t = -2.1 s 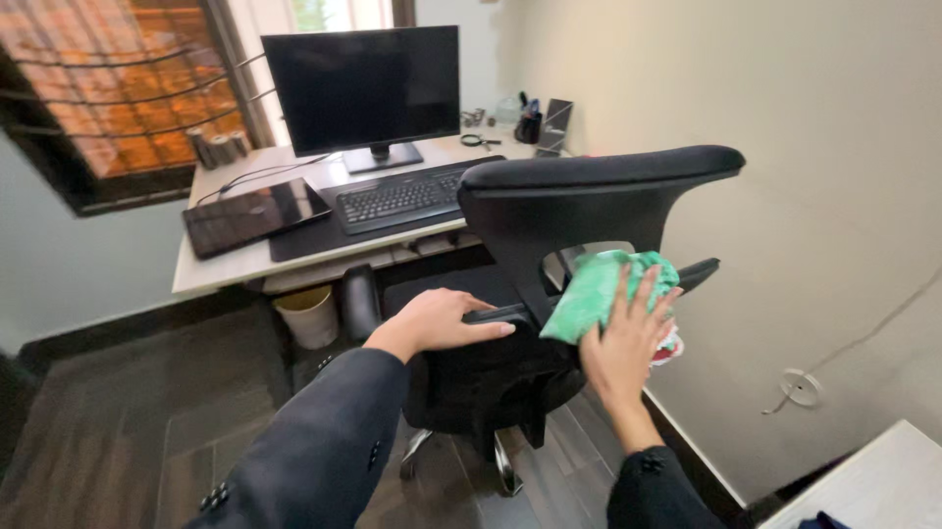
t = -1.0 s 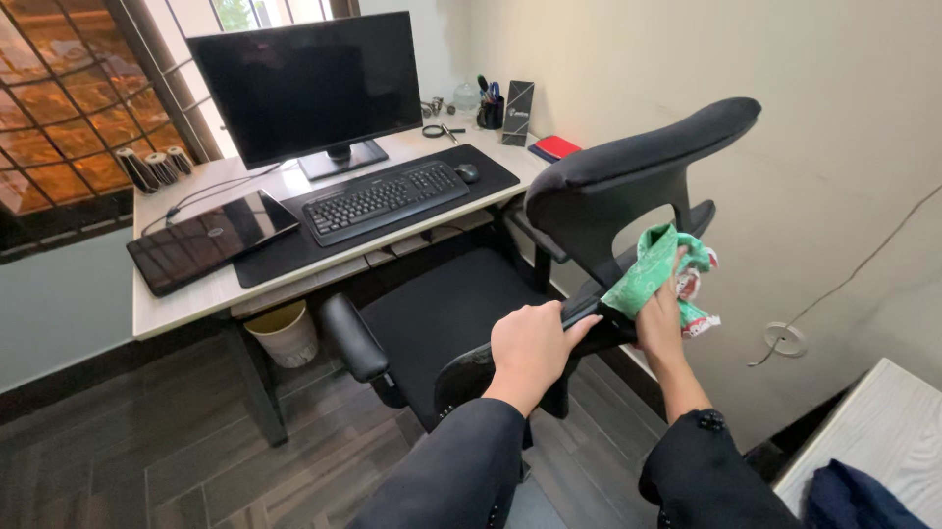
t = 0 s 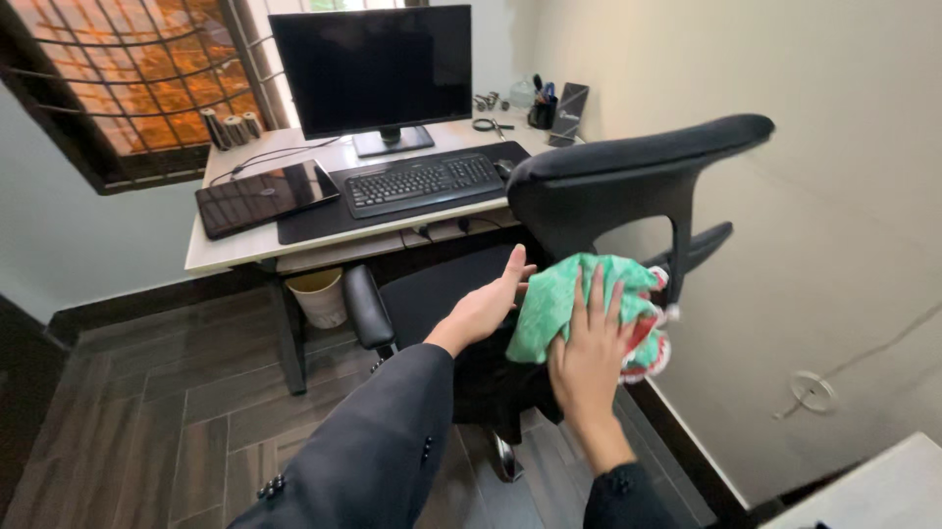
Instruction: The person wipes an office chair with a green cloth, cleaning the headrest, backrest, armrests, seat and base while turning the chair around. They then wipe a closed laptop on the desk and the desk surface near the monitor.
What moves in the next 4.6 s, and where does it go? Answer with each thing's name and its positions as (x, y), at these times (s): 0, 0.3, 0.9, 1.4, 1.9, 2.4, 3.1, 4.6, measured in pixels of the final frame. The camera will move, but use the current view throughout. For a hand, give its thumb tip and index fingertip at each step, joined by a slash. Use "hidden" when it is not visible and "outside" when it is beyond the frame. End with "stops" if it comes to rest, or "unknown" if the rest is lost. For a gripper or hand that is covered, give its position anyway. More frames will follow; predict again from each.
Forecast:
green cloth with red and white trim: (586, 306) (515, 327) (523, 309) (415, 389) (548, 311) (498, 378) (479, 394) (623, 333)
black office chair: (530, 294) (528, 285) (468, 281) (444, 284) (461, 299) (492, 295) (518, 294) (502, 358)
left hand: (522, 258)/(532, 271) (492, 231)/(527, 250) (437, 250)/(487, 273) (432, 282)/(476, 299) (443, 322)/(473, 323) (439, 308)/(484, 316) (433, 319)/(479, 321) (474, 370)/(457, 342)
right hand: (557, 337)/(577, 275) (474, 364)/(495, 311) (527, 333)/(538, 272) (438, 397)/(452, 353) (540, 325)/(589, 328) (460, 363)/(463, 347) (501, 394)/(514, 379) (610, 334)/(658, 344)

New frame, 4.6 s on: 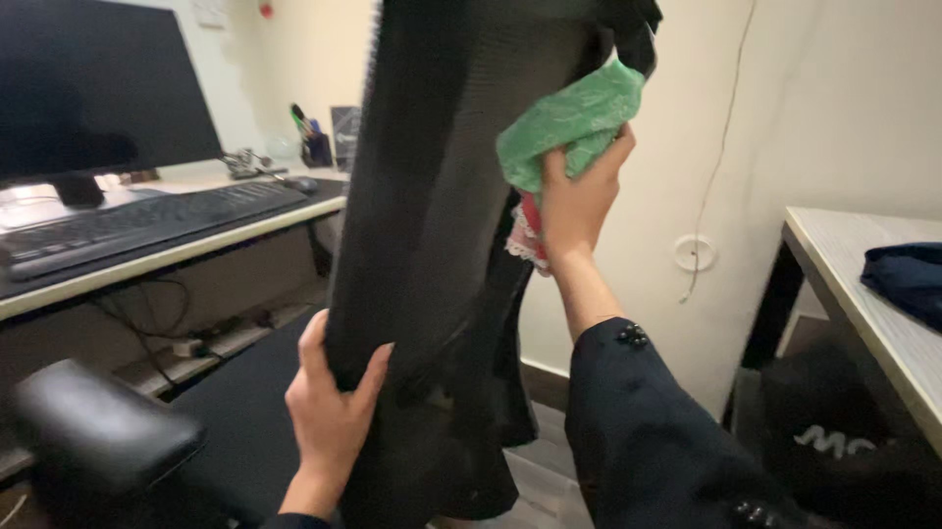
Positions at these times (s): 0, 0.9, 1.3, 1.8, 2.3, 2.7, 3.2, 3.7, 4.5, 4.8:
green cloth with red and white trim: (567, 135) (469, 379) (472, 391) (435, 405) (443, 384) (430, 432) (347, 346) (385, 425) (515, 385) (516, 384)
black office chair: (419, 294) (388, 346) (394, 344) (403, 338) (396, 344) (400, 345) (429, 337) (407, 340) (392, 356) (390, 363)
left hand: (382, 347)/(325, 311) (351, 355)/(345, 353) (345, 397)/(347, 392) (352, 398)/(353, 400) (348, 403)/(353, 405) (355, 401)/(359, 406) (328, 403)/(349, 394) (319, 415)/(327, 388) (389, 419)/(347, 415) (391, 419)/(348, 417)
right hand: (552, 146)/(616, 115) (472, 387)/(508, 346) (486, 398)/(514, 360) (418, 433)/(434, 411) (426, 405)/(438, 395) (443, 464)/(433, 441) (340, 380)/(372, 319) (377, 474)/(390, 429) (501, 392)/(507, 358) (504, 395)/(502, 361)

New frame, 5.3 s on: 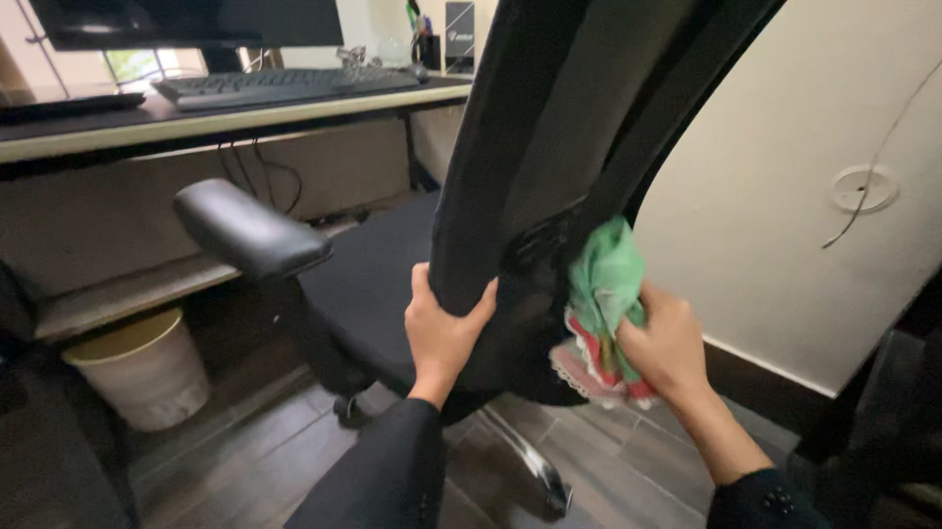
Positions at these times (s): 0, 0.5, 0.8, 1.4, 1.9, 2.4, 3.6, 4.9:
green cloth with red and white trim: (606, 301) (498, 247) (498, 324) (504, 308) (507, 308) (580, 245) (524, 249) (529, 240)
black office chair: (493, 242) (500, 246) (494, 243) (478, 244) (483, 243) (477, 226) stops
left hand: (493, 280)/(447, 273) (441, 276)/(442, 277) (436, 278)/(439, 276) stops
right hand: (617, 307)/(616, 283) (475, 273)/(509, 215) (473, 357)/(483, 324) (474, 328)/(488, 307) (479, 325)/(488, 316) (575, 259)/(643, 226) (513, 293)/(507, 281) (500, 262)/(491, 267)

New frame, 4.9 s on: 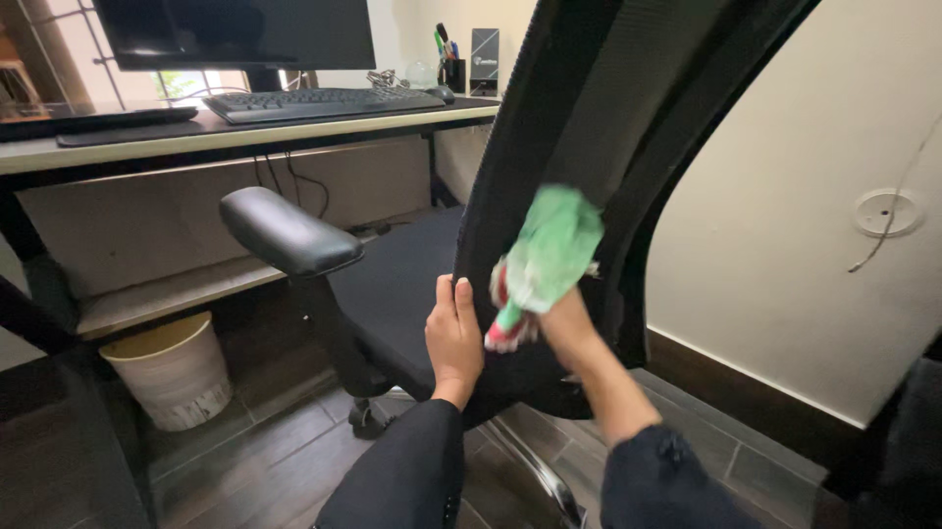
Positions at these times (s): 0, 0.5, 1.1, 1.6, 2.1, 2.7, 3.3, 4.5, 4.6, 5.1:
green cloth with red and white trim: (548, 257) (531, 318) (498, 421) (561, 407) (570, 397) (584, 440) (640, 374) (314, 429) (327, 384) (333, 324)
black office chair: (508, 242) (512, 250) (509, 254) (500, 267) (490, 280) (501, 290) (507, 292) (446, 286) (446, 286) (463, 284)
left hand: (460, 280)/(462, 281) (461, 278)/(463, 280) (460, 280)/(462, 287) (454, 275)/(459, 284) (457, 271)/(458, 275) (464, 278)/(466, 285) (533, 416)/(505, 357) (289, 389)/(313, 373) (289, 360)/(307, 345) (293, 293)/(281, 263)
right hand: (521, 276)/(511, 281) (516, 345)/(515, 328) (462, 444)/(465, 420) (535, 438)/(541, 407) (541, 402)/(550, 383) (587, 466)/(595, 457) (600, 386)/(628, 368) (302, 455)/(327, 386) (323, 402)/(341, 360) (308, 346)/(322, 323)

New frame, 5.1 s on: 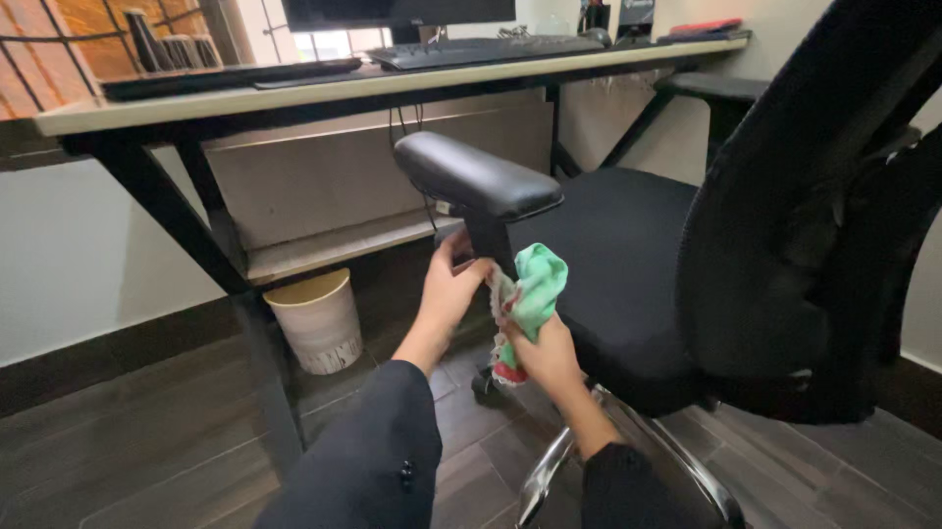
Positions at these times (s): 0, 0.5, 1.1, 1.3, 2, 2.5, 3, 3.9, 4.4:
green cloth with red and white trim: (530, 300) (520, 321) (519, 330) (521, 332) (517, 332) (564, 199) (548, 208) (565, 264) (506, 280)
black office chair: (699, 264) (689, 268) (683, 275) (684, 273) (686, 274) (683, 269) (681, 266) (678, 262) (669, 268)
left hand: (493, 264)/(472, 231) (522, 269)/(464, 233) (490, 280)/(470, 241) (487, 284)/(481, 246) (477, 275)/(478, 252) (487, 274)/(484, 252) (481, 270)/(485, 249) (468, 267)/(473, 246) (434, 251)/(448, 247)
right hand: (506, 321)/(514, 298) (514, 353)/(527, 341) (523, 354)/(538, 351) (517, 363)/(536, 349) (513, 363)/(528, 348) (491, 230)/(527, 209) (498, 190)/(514, 182) (532, 257)/(536, 250) (456, 277)/(501, 258)

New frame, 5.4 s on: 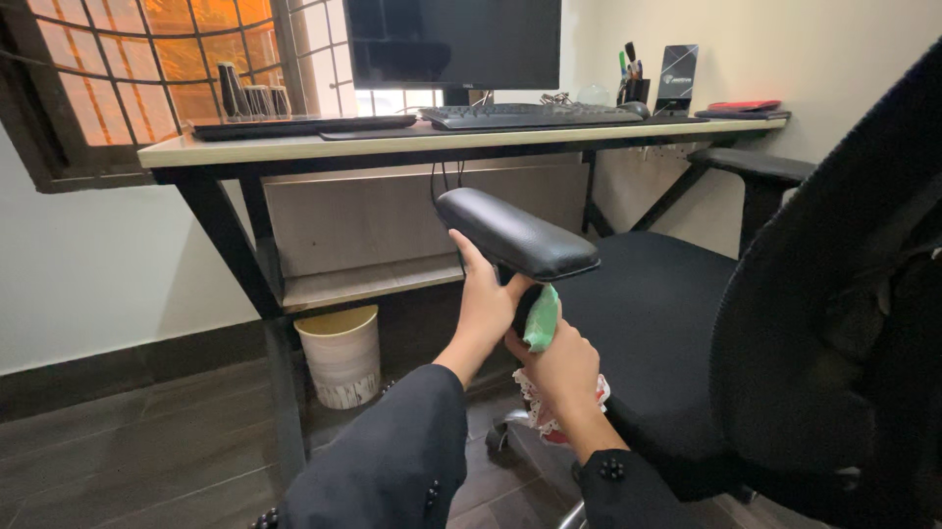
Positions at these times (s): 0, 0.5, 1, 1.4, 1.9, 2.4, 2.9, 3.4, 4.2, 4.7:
green cloth with red and white trim: (543, 326) (547, 325) (547, 342) (544, 377) (562, 392) (616, 321) (630, 308) (559, 129) (484, 141) (542, 169)
black office chair: (729, 323) (725, 325) (727, 321) (721, 321) (720, 329) (716, 332) (699, 296) (674, 262) (666, 175) (717, 66)
left hand: (540, 271)/(447, 228) (540, 279)/(510, 249) (545, 271)/(520, 236) (548, 260)/(505, 223) (547, 266)/(495, 227) (542, 267)/(502, 233) (533, 266)/(504, 232) (538, 256)/(509, 226) (521, 253)/(479, 217) (473, 179)/(493, 119)
right hand: (504, 331)/(540, 323) (501, 328)/(539, 331) (512, 347)/(555, 331) (528, 389)/(563, 351) (588, 393)/(573, 377) (583, 328)/(609, 312) (591, 309)/(621, 299) (555, 144)/(522, 156) (473, 172)/(474, 123) (557, 197)/(519, 157)

